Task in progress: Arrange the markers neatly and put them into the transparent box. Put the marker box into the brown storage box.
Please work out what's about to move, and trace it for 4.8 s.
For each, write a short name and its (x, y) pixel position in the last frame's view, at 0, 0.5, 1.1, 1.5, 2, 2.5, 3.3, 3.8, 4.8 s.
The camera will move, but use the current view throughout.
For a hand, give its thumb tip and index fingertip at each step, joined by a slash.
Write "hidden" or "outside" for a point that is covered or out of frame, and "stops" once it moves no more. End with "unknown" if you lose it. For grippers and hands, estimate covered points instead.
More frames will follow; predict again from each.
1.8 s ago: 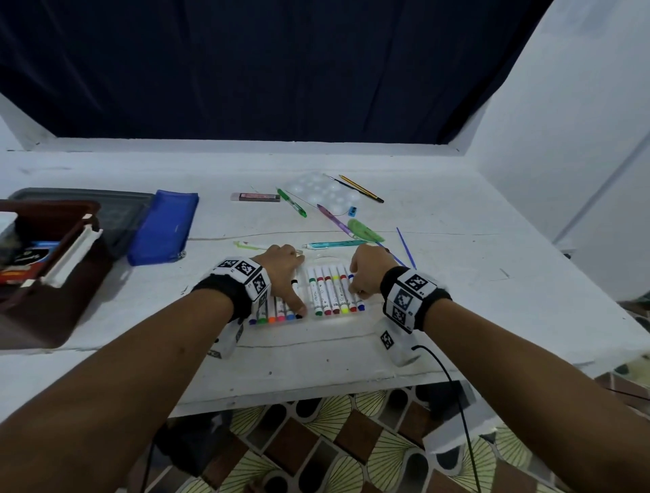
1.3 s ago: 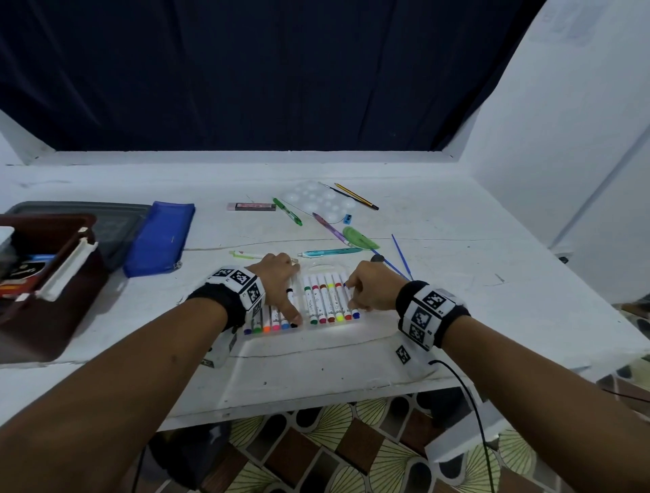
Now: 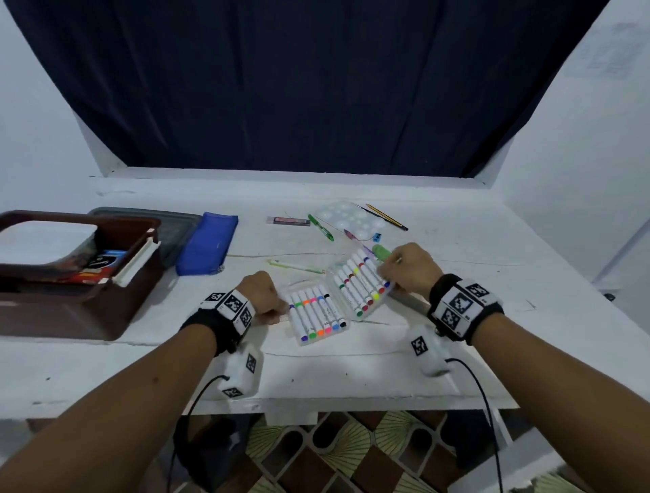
transparent marker box: (335, 297) (316, 306) (320, 302) (328, 285) (325, 281) (322, 280) (333, 299) (232, 219) outside
left hand: (287, 312)/(276, 313) (279, 306)/(282, 311) (313, 294)/(304, 283) (316, 288)/(328, 260) (313, 278)/(314, 253) (306, 266)/(307, 255) (320, 289)/(322, 278) (157, 227)/(163, 226) outside
right hand: (381, 270)/(388, 277) (322, 331)/(323, 316) (335, 319)/(342, 303) (355, 278)/(353, 257) (356, 272)/(349, 257) (354, 268)/(346, 256) (326, 271)/(342, 282) (233, 203)/(256, 202) outside

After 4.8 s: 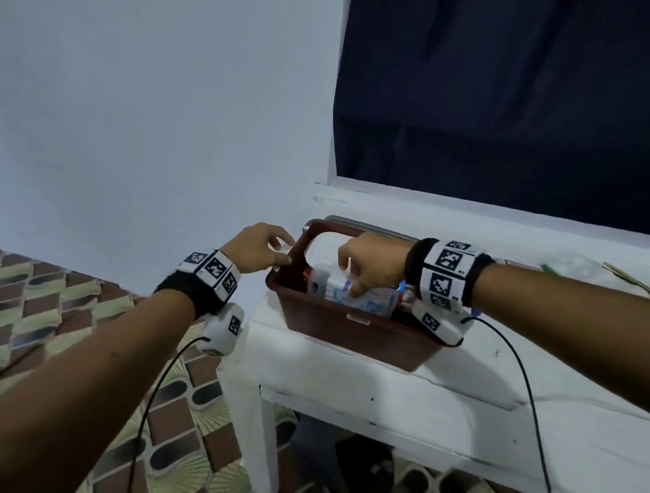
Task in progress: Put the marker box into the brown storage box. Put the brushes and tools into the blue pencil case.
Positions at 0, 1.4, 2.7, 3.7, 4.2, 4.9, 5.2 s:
transparent marker box: (350, 292) (327, 292) hidden hidden (540, 313) stops
blue pencil case: (458, 280) (458, 280) (458, 280) (458, 280) (474, 278) (554, 289) (568, 287)
left hand: (291, 262)/(295, 249) (291, 258)/(297, 245) (480, 245)/(480, 241) (528, 299)/(515, 289) (486, 304)/(473, 299) (548, 281)/(554, 261) (544, 275)/(553, 273)
right hand: (347, 295)/(343, 268) (348, 302)/(337, 292) (540, 297)/(531, 296) outside (566, 336)/(554, 323) (580, 280)/(585, 299) (595, 287)/(597, 299)

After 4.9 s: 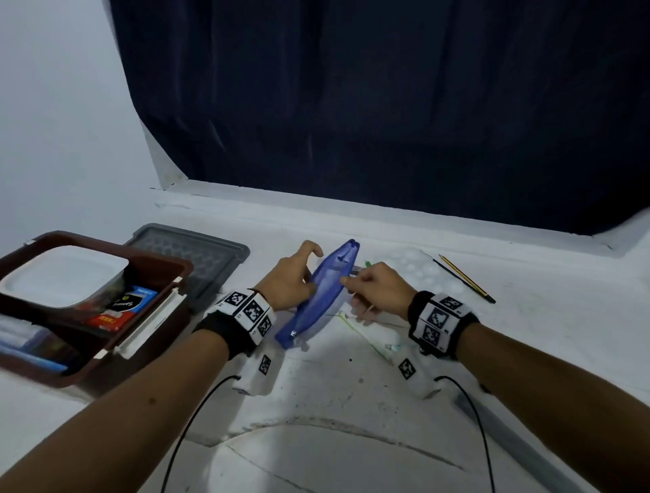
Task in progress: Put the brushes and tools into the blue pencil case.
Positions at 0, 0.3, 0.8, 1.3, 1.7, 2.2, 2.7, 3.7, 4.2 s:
blue pencil case: (320, 292) (340, 288) (338, 308) (348, 310) (341, 320) (322, 325) (338, 319) (329, 332) (335, 335)
pale yellow-green pen: (364, 337) (364, 337) (364, 337) (377, 357) (382, 356) (368, 312) (409, 318) (391, 368) (382, 296)
teal pen: (418, 359) (418, 359) (418, 359) (418, 359) (418, 359) (418, 359) (418, 359) (402, 379) (372, 304)
left hand: (311, 284)/(320, 260) (311, 276)/(323, 274) (320, 295)/(330, 288) (332, 299)/(340, 278) (327, 304)/(323, 276) (315, 302)/(311, 284) (335, 297)/(341, 278) (337, 315)/(339, 297) (337, 315)/(342, 297)
right hand: (341, 280)/(353, 300) (369, 285)/(371, 299) (382, 294)/(380, 299) (371, 345)/(384, 349) (377, 347)/(383, 340) (373, 319)/(382, 329) (408, 320)/(418, 327) (389, 381)/(400, 375) (368, 300)/(375, 302)

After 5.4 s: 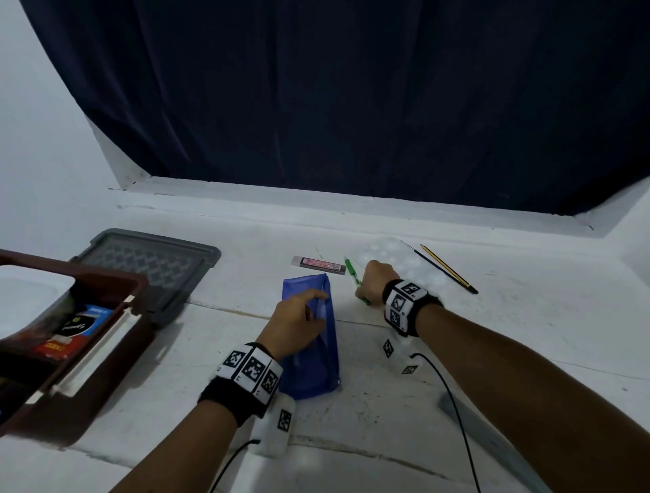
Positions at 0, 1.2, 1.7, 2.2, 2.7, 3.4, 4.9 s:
blue pencil case: (312, 337) (346, 343) (339, 340) (327, 346) (301, 330) (333, 344) (390, 420)
green pen: (355, 278) (397, 333) (389, 327) hidden hidden hidden hidden
red-labelled pencil lead case: (319, 265) (319, 265) (319, 265) (319, 265) (316, 265) (420, 319) (400, 369)
grey metal ruler: (493, 442) (493, 442) (493, 442) (493, 442) (493, 442) (493, 442) (412, 354)
left hand: (320, 315)/(328, 294) (356, 324)/(366, 303) (344, 324)/(353, 296) (335, 324)/(335, 296) (287, 319)/(289, 288) (334, 327)/(343, 303) (415, 402)/(422, 366)
right hand: (360, 293)/(367, 286) (390, 337)/(409, 326) (388, 329)/(400, 332) (338, 339)/(342, 341) (335, 270)/(335, 277) (417, 337)/(420, 327) (402, 404)/(416, 406)

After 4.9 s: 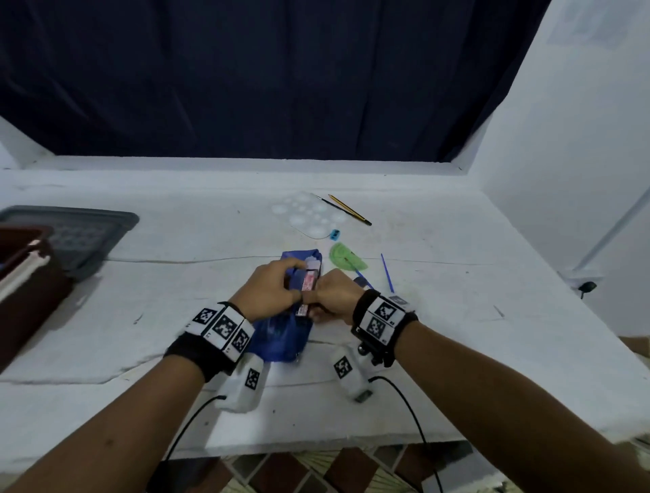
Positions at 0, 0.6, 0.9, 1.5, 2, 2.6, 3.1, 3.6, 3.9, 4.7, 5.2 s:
blue pencil case: (286, 310) (290, 311) (289, 307) (294, 306) (292, 301) (287, 302) (281, 305) (282, 298) (269, 289) (263, 278) (255, 273)
thin blue paintbrush: (387, 273) (387, 273) (387, 273) (375, 277) (375, 276) (333, 297) hidden hidden hidden hidden hidden
thin blue paintbrush: (359, 272) (359, 272) (359, 272) (359, 272) (379, 272) (336, 297) hidden hidden hidden hidden hidden
small blue sharpener: (334, 235) (334, 235) (334, 235) (334, 235) (334, 235) (334, 235) (334, 235) (334, 235) (339, 229) (302, 246) hidden
left hand: (304, 293)/(310, 267) (300, 292)/(311, 261) (297, 287)/(302, 262) (303, 290)/(311, 269) (298, 286)/(306, 265) (290, 279)/(299, 254) (291, 280)/(292, 256) (286, 280)/(291, 257) (270, 272)/(278, 251) (266, 261)/(273, 239) (246, 255)/(254, 230)
right hand: (298, 300)/(308, 299) (297, 299)/(305, 310) (336, 285)/(331, 291) (371, 292)/(379, 277) (380, 287)/(386, 277) (330, 292)/(327, 295) (302, 287)/(292, 288) (348, 287)/(346, 282) (331, 233)/(337, 227) (294, 252)/(298, 245) (268, 251)/(265, 243)

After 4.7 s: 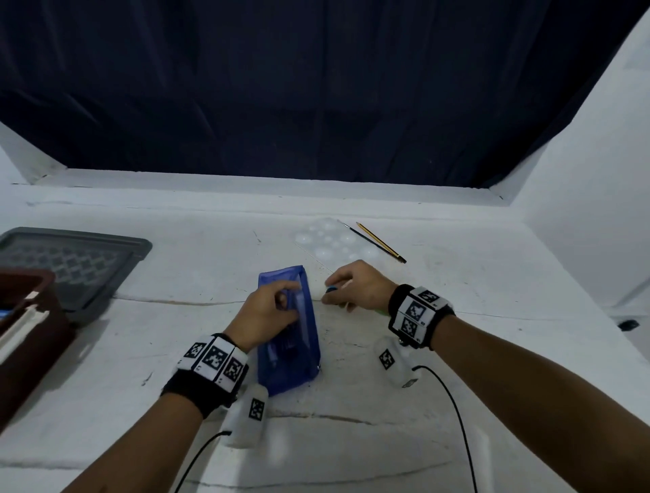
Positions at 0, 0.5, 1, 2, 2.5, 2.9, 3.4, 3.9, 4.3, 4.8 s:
blue pencil case: (289, 331) (281, 329) (307, 332) (300, 333) (292, 320) (306, 307) (306, 308) (308, 313) (278, 343) (269, 361)
green protractor: hidden hidden (384, 302) (308, 312) hidden hidden hidden hidden hidden hidden
yellow pencil and black paintbrush: (380, 243) (380, 243) (380, 243) (380, 243) (380, 243) (375, 239) (378, 244) (393, 269) (313, 346) (304, 338)
left hand: (293, 311)/(301, 285) (272, 308)/(282, 277) (309, 310)/(322, 283) (295, 303)/(307, 278) (296, 293)/(305, 269) (306, 288)/(309, 263) (306, 294)/(308, 268) (308, 301)/(315, 275) (277, 325)/(288, 298) (267, 332)/(284, 301)
right hand: (324, 300)/(327, 290) (296, 299)/(292, 288) (389, 308)/(407, 304) (320, 317)/(320, 316) (310, 319)/(308, 321) (394, 253)/(405, 253) (395, 248)/(397, 246) (404, 285)/(409, 284) (322, 367)/(319, 371) (305, 363)/(309, 367)

